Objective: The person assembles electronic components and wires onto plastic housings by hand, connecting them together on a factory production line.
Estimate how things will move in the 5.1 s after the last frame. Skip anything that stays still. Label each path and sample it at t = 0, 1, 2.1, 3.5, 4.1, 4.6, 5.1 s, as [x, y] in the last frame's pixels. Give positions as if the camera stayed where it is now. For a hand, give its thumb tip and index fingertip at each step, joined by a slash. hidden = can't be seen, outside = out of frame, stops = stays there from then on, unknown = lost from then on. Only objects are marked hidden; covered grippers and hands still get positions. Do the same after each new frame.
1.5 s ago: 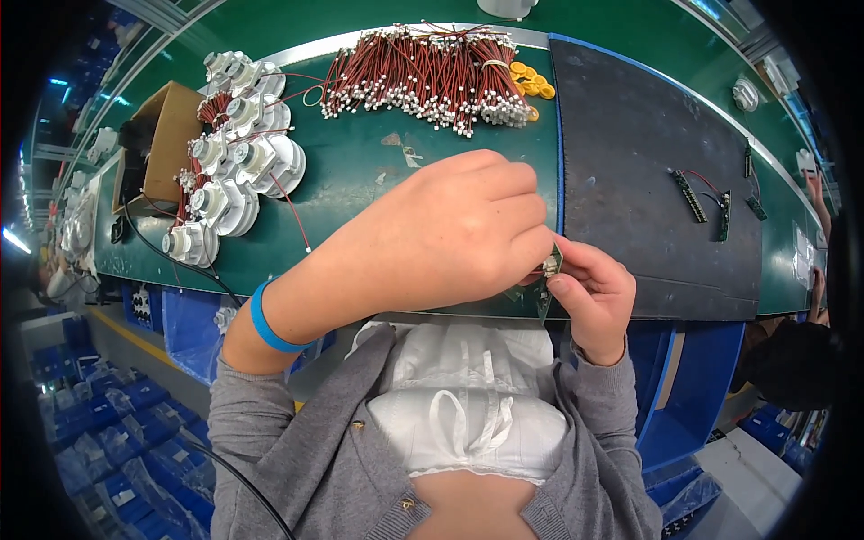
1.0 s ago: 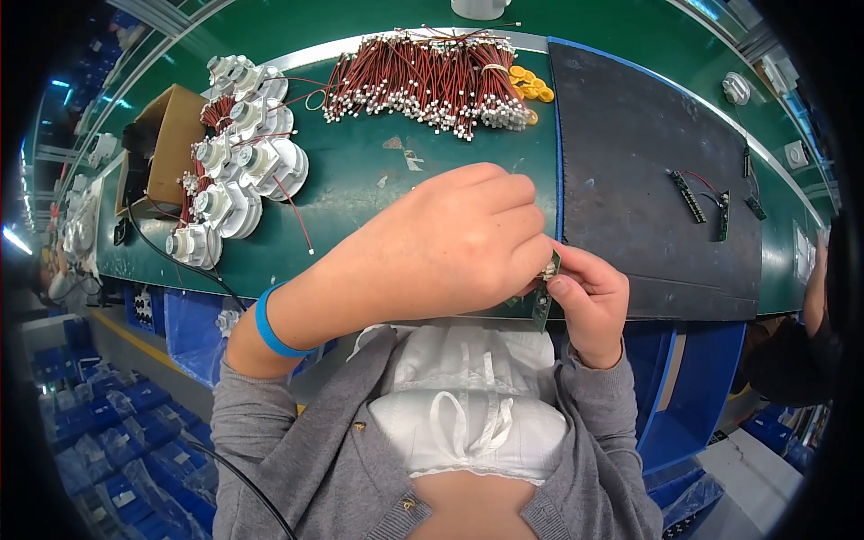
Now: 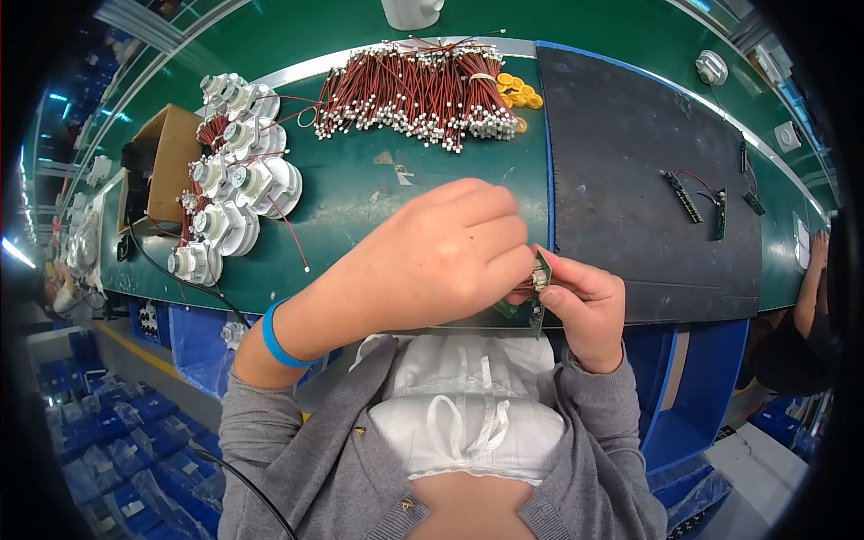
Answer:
white motor housing: [424, 117] [447, 42] [315, 10] stops
wired pair of green circuit boards: [539, 288] [716, 29] [375, 1] stops
white motor housing: [711, 67] [711, 67] [684, 18] [493, 222] [378, 254] [344, 254] [371, 275]
wired pair of green circuit boards: [701, 202] [701, 202] [701, 202] [627, 237] [558, 234] stops
red and black connector wire: hidden hidden hidden hidden [374, 108] [367, 2] [431, 303]
left hand: [504, 280]/[516, 258] [542, 6]/outside [625, 0]/outside [509, 244]/[527, 220] [361, 241]/[366, 233] [325, 253]/[324, 217] [353, 316]/[340, 232]

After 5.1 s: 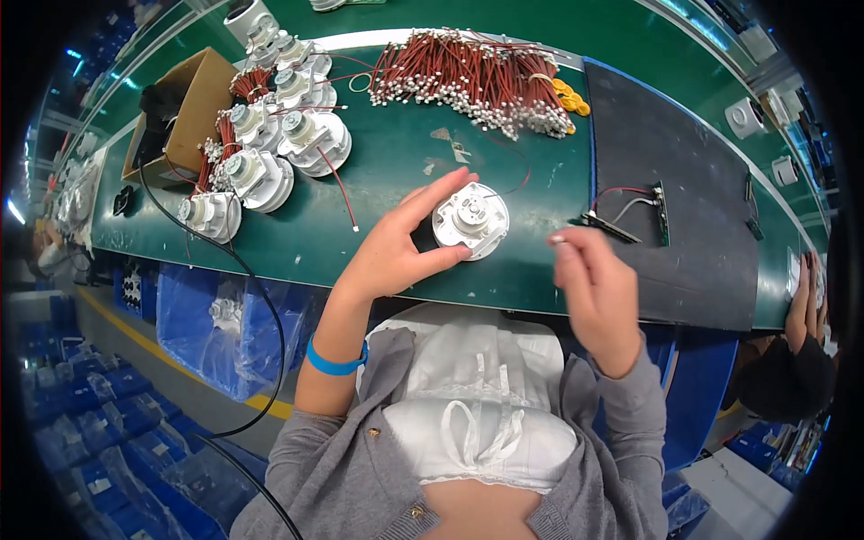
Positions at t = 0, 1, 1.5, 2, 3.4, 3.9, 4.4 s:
white motor housing: [471, 220] [504, 249] [506, 247] [505, 242] [460, 206] stops
wired pair of green circuit boards: [632, 215] [632, 215] [632, 215] [632, 215] [644, 208] [622, 233] [609, 225]
red and black connector wire: [555, 240] [531, 240] [530, 240] [530, 233] [607, 241] [621, 241] [603, 212]
left hand: [461, 254]/[460, 168] [494, 259]/[483, 190] [501, 260]/[481, 190] [507, 253]/[483, 182] [581, 239]/[599, 224] [596, 240]/[619, 226] [587, 215]/[593, 203]
right hand: [560, 251]/[558, 240] [541, 257]/[545, 241] [543, 259]/[543, 242] [541, 246]/[545, 232] [678, 195]/[681, 184] [639, 232]/[645, 193] [606, 228]/[619, 193]

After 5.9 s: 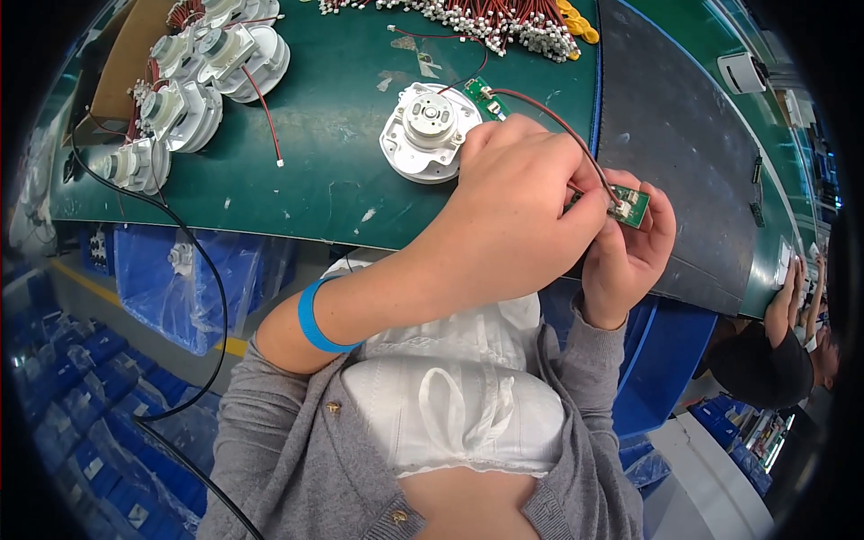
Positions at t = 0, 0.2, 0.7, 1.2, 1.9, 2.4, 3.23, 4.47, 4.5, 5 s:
wired pair of green circuit boards: [614, 200] [613, 202] [609, 198] [614, 209] [626, 214] [665, 212] [693, 208] [631, 195] [630, 198] [624, 206]
red and black connector wire: [574, 200] [574, 202] [573, 194] [574, 204] [582, 200] [631, 199] hidden [506, 91] [505, 94] [536, 130]
left hand: [592, 204]/[577, 191] [591, 204]/[571, 192] [588, 201]/[566, 192] [593, 211]/[573, 212] [600, 213]/[592, 210] [642, 208]/[628, 203] [654, 245]/[682, 233] [585, 231]/[609, 215] [585, 233]/[608, 218] [587, 239]/[605, 221]
right hand: [594, 222]/[643, 183] [593, 221]/[639, 182] [587, 221]/[624, 174] [590, 229]/[627, 183] [600, 235]/[640, 190] [636, 233]/[669, 186] [648, 251]/[683, 246] [618, 240]/[636, 218] [615, 243]/[633, 219] [605, 234]/[628, 203]

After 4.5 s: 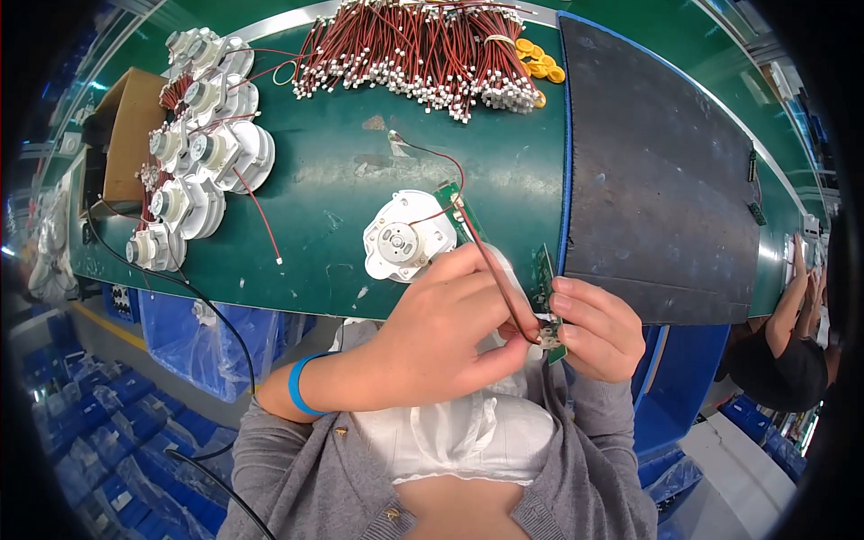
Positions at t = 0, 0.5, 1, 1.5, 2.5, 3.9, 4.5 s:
wired pair of green circuit boards: [547, 305] [546, 308] [545, 269] [552, 247] [546, 250] [556, 276] [496, 275]
red and black connector wire: [428, 219] [452, 257] [478, 300] [512, 291] hidden hidden hidden
left hand: [509, 337]/[524, 327] [509, 343]/[519, 332] [426, 211]/[427, 172] [751, 512]/[597, 65] [562, 265]/[604, 250] [572, 310]/[564, 297] [634, 349]/[645, 326]
right hand: [545, 336]/[553, 321] [537, 327]/[547, 308] [565, 308]/[582, 282] [592, 309]/[627, 270] unknown

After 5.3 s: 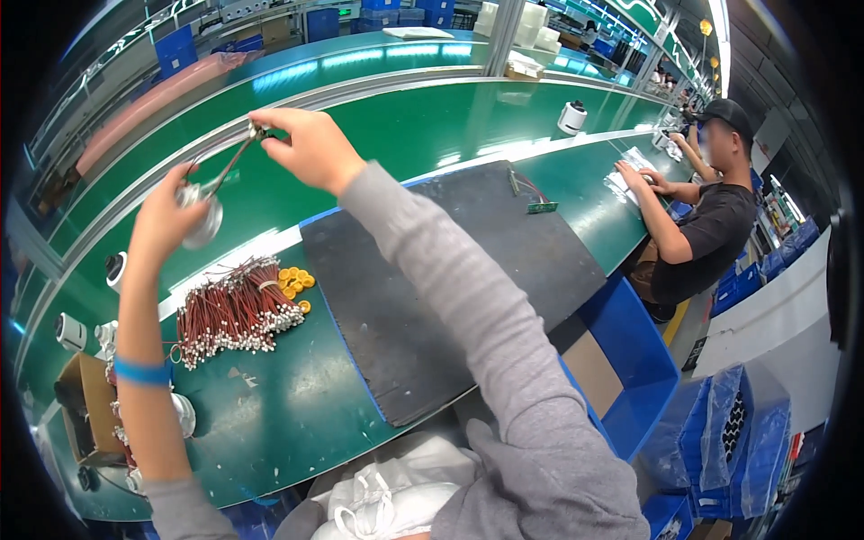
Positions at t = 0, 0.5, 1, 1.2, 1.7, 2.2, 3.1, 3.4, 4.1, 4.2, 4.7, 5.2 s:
white motor housing: [198, 216] [216, 208] [151, 249] stops
wired pair of green circuit boards: [257, 132] [188, 203] stops
wired pair of green circuit boards: [531, 193] [519, 179] [430, 249] [406, 268] [435, 264] [435, 264] [435, 264] [435, 264] [421, 307] [404, 323] [376, 382] [374, 374]
white motor housing: [178, 416] [178, 416] [178, 416] [178, 416] [178, 416] [258, 424] [272, 426] stops
left hand: [202, 206]/[194, 169] [220, 193]/[209, 174] [209, 218]/[199, 159] [157, 440]/[122, 355] [129, 446]/[105, 430] [214, 449]/[202, 428] [339, 446]/[350, 431] [349, 433]/[353, 418] [331, 413]/[322, 402] [327, 414]/[319, 404] [311, 419]/[304, 415] [301, 415]/[299, 409]
right hand: [270, 151]/[262, 114] [494, 166]/[507, 151] [437, 252]/[439, 225] [394, 293]/[390, 257] [345, 325]/[323, 282] [367, 335]/[341, 292] [471, 290]/[450, 265] [472, 282]/[482, 254] [414, 326]/[428, 290] [390, 350]/[404, 304] [334, 414]/[326, 366] [320, 409]/[316, 383]

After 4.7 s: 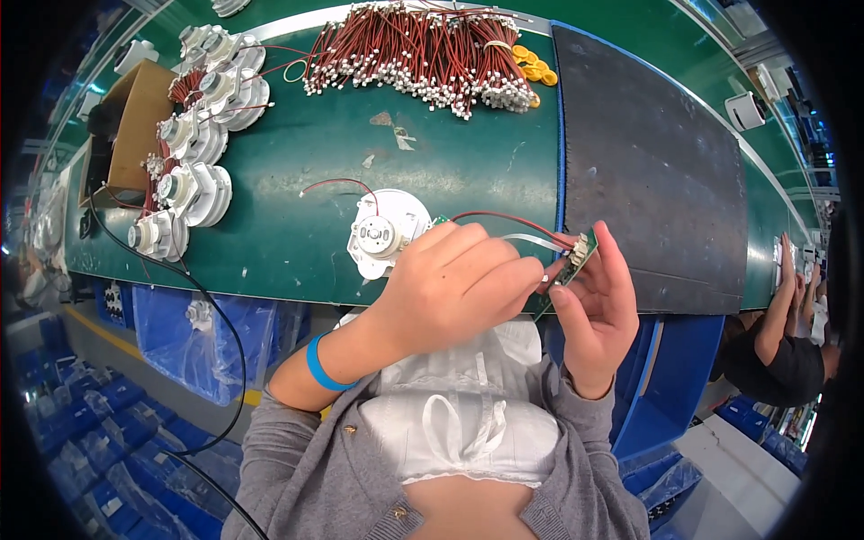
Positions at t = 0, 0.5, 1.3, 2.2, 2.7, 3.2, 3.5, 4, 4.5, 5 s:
wired pair of green circuit boards: [567, 263] [576, 255] [583, 265] [560, 253] [542, 244] [531, 245] [543, 250] [546, 248] [553, 249] [549, 256]
left hand: [511, 278]/[525, 272] [520, 271]/[520, 256] [491, 291]/[494, 281] [482, 283]/[484, 282] [449, 294]/[449, 276] [339, 108]/[389, 102] [526, 194]/[547, 171] [524, 239]/[543, 208] [539, 238]/[548, 215] [551, 239]/[563, 225]
right hand: [550, 293]/[596, 222] [529, 269]/[570, 234] [508, 289]/[549, 244] [503, 292]/[525, 244] [513, 278]/[527, 231] [524, 277]/[537, 228] [535, 276]/[549, 226] [538, 264]/[556, 215] [540, 262]/[562, 211] [539, 264]/[563, 217]

